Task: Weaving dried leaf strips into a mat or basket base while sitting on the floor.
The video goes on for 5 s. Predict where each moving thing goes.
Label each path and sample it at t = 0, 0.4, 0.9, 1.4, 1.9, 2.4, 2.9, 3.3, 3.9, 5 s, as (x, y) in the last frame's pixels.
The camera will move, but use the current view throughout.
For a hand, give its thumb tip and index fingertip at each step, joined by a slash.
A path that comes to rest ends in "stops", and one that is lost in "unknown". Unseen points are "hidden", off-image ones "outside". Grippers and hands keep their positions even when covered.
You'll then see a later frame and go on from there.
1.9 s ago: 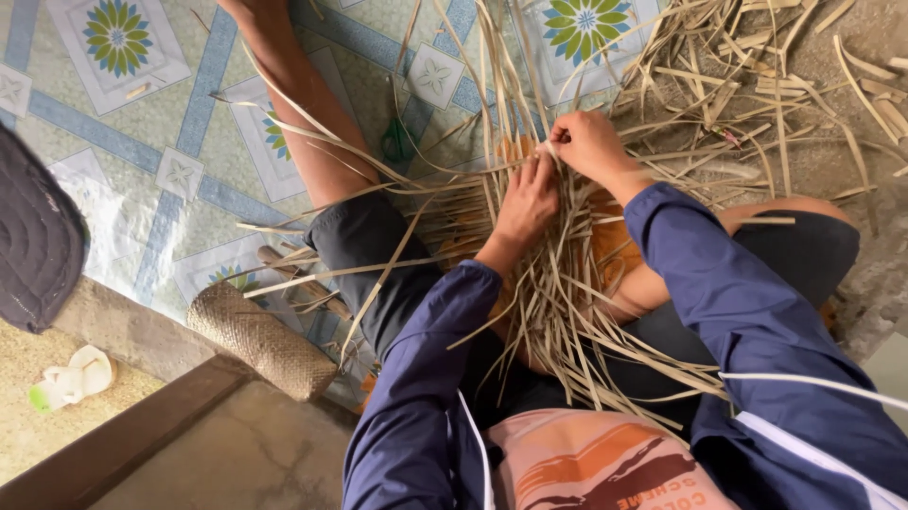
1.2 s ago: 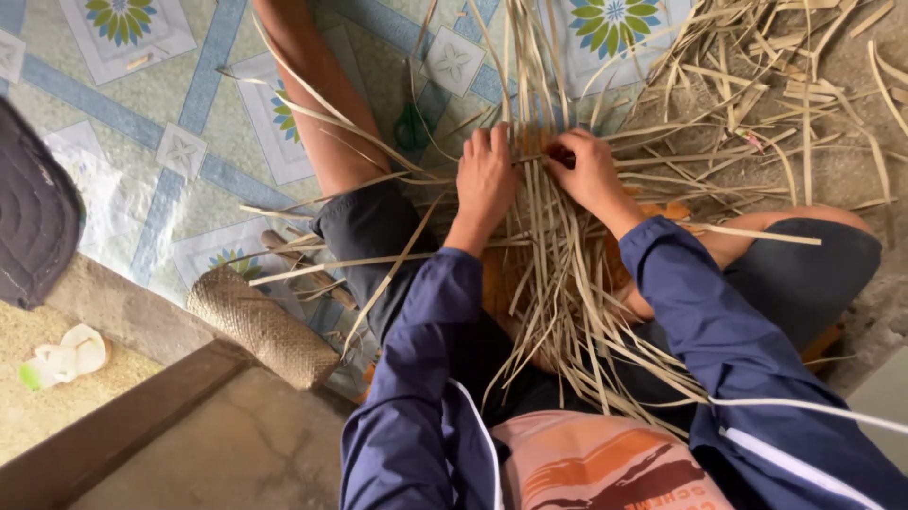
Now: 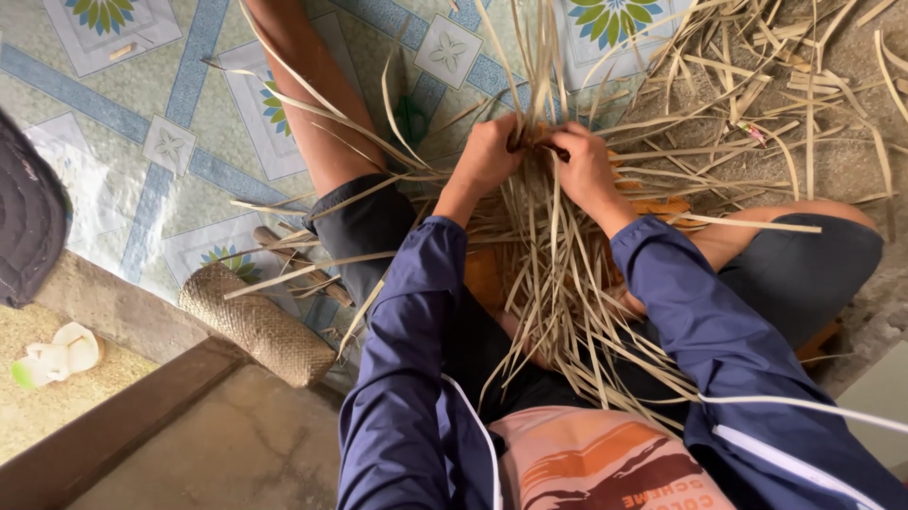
left hand: (528, 152)/(524, 121) (522, 151)/(525, 142) (532, 150)/(524, 138) (529, 153)/(531, 132) (531, 149)/(525, 152) (536, 150)/(523, 156) (538, 155)/(523, 157) (536, 159)/(528, 161) (539, 152)/(520, 155) (533, 162)/(518, 160)
right hand: (538, 149)/(539, 146) (536, 154)/(534, 145) (547, 161)/(535, 156) (544, 135)/(552, 97) (545, 152)/(549, 131) (545, 149)/(548, 137) (547, 172)/(544, 157) (551, 161)/(547, 160) (527, 224)/(530, 218) (547, 182)/(536, 158)

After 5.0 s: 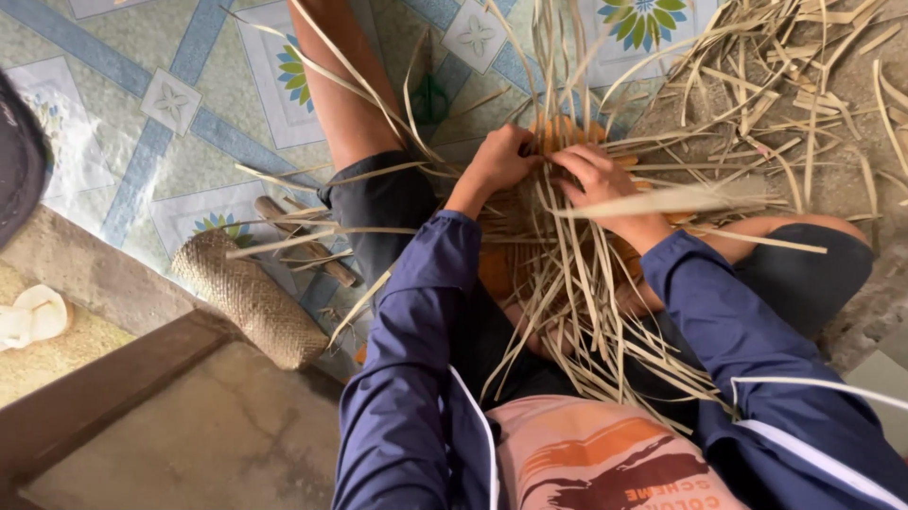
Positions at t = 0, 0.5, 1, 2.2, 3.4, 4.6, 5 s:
left hand: (542, 162)/(526, 158) (541, 166)/(526, 160) (546, 163)/(532, 160) (533, 169)/(525, 154) (529, 165)/(532, 156) stops
right hand: (556, 182)/(549, 156) (559, 159)/(553, 159) (555, 159)/(552, 162) (546, 175)/(542, 161) (535, 162)/(543, 161) (541, 154)/(542, 160) (528, 169)/(533, 159)

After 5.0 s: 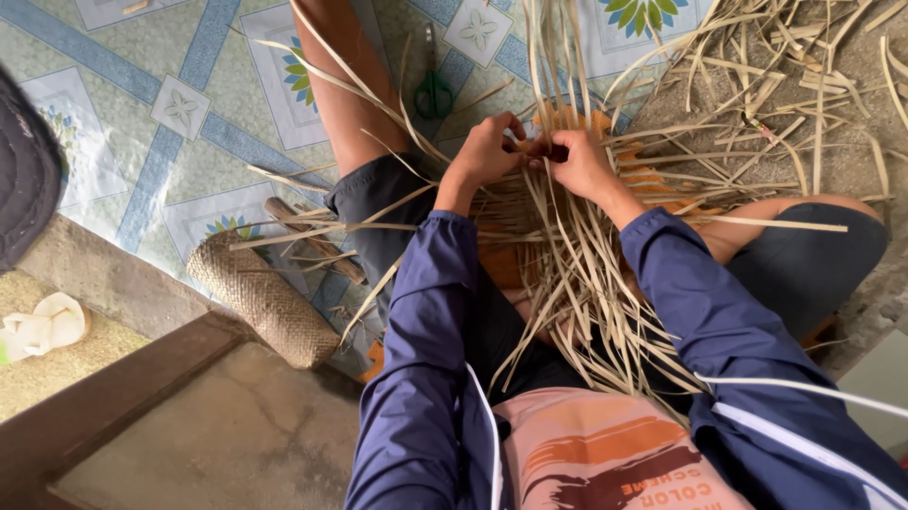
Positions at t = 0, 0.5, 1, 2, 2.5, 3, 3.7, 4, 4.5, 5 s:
partly woven leaf-strip mat: (548, 207) (546, 209) (544, 208) (549, 206) (550, 205) (550, 204) (547, 200) (557, 194) (559, 191) (563, 189)
left hand: (525, 162)/(524, 139) (518, 156)/(521, 131) (522, 162)/(522, 115) (536, 160)/(531, 146) (527, 163)/(527, 155) (541, 147)/(519, 161) (545, 134)/(529, 107) (577, 146)/(588, 124) (577, 144)/(584, 136) (577, 129)/(572, 123)
right hand: (526, 165)/(531, 154) (522, 161)/(535, 161) (520, 149)/(531, 151) (551, 155)/(553, 150) (545, 148)/(548, 144) (542, 151)/(560, 144) (542, 184)/(542, 173) (587, 125)/(584, 116) (573, 99)/(578, 103) (596, 123)/(596, 119)

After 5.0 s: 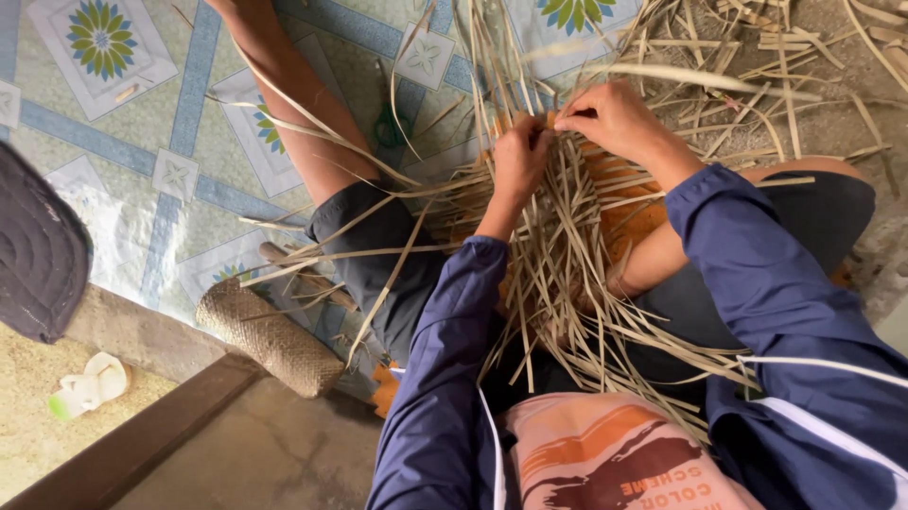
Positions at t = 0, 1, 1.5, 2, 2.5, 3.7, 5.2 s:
partly woven leaf-strip mat: (542, 194) (544, 199) (539, 198) (548, 201) (544, 203) (546, 213) (538, 213)
left hand: (546, 134)/(541, 129) (555, 148)/(551, 148) (556, 181)/(555, 164) (557, 152)/(554, 134) (553, 142)/(550, 142) (569, 161)/(570, 148) (578, 236)/(589, 215)
right hand: (559, 126)/(559, 122) (562, 138)/(559, 134) (543, 17)/(543, 29) (555, 119)/(554, 114) (569, 162)/(568, 145) (600, 83)/(599, 85) (531, 198)/(528, 186)

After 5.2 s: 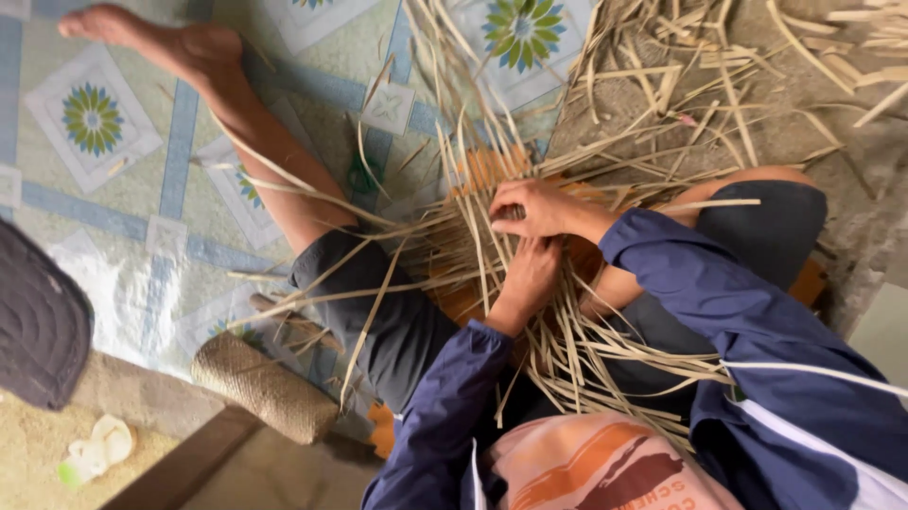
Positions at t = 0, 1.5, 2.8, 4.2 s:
partly woven leaf-strip mat: (504, 237) (496, 215) stops
left hand: (551, 255)/(559, 233) (609, 246)/(601, 246) (589, 239)/(598, 242) (596, 247)/(607, 247)
right hand: (497, 223)/(493, 212) (592, 243)/(587, 228) (581, 268)/(584, 264) (614, 231)/(622, 229)

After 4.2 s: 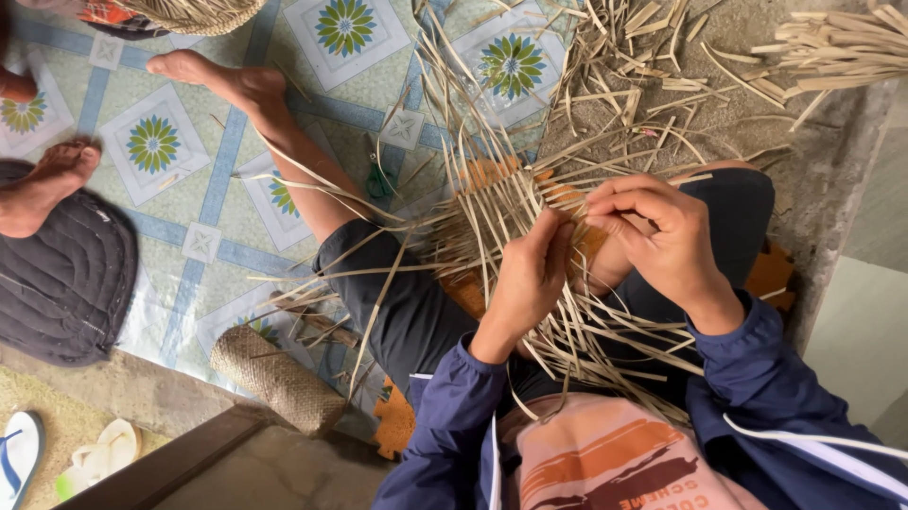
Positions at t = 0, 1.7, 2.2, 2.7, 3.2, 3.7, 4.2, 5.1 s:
single long dried leaf strip: (589, 208) (667, 168) (522, 180) (485, 195) (549, 133) (567, 148) (549, 172) (542, 194)
left hand: (570, 227)/(579, 227) (479, 269)/(470, 267) (514, 245)/(505, 224) (509, 257)/(499, 207) (478, 203)/(461, 158) (426, 224)/(392, 188) (454, 187)/(465, 191) (468, 201)/(470, 198)
right hand: (585, 215)/(591, 212) (871, 93)/(858, 70) (516, 237)/(512, 236) (515, 232)/(513, 229) (516, 177)/(507, 171) (573, 145)/(570, 136) (579, 168)/(580, 165) (615, 354)/(582, 323)

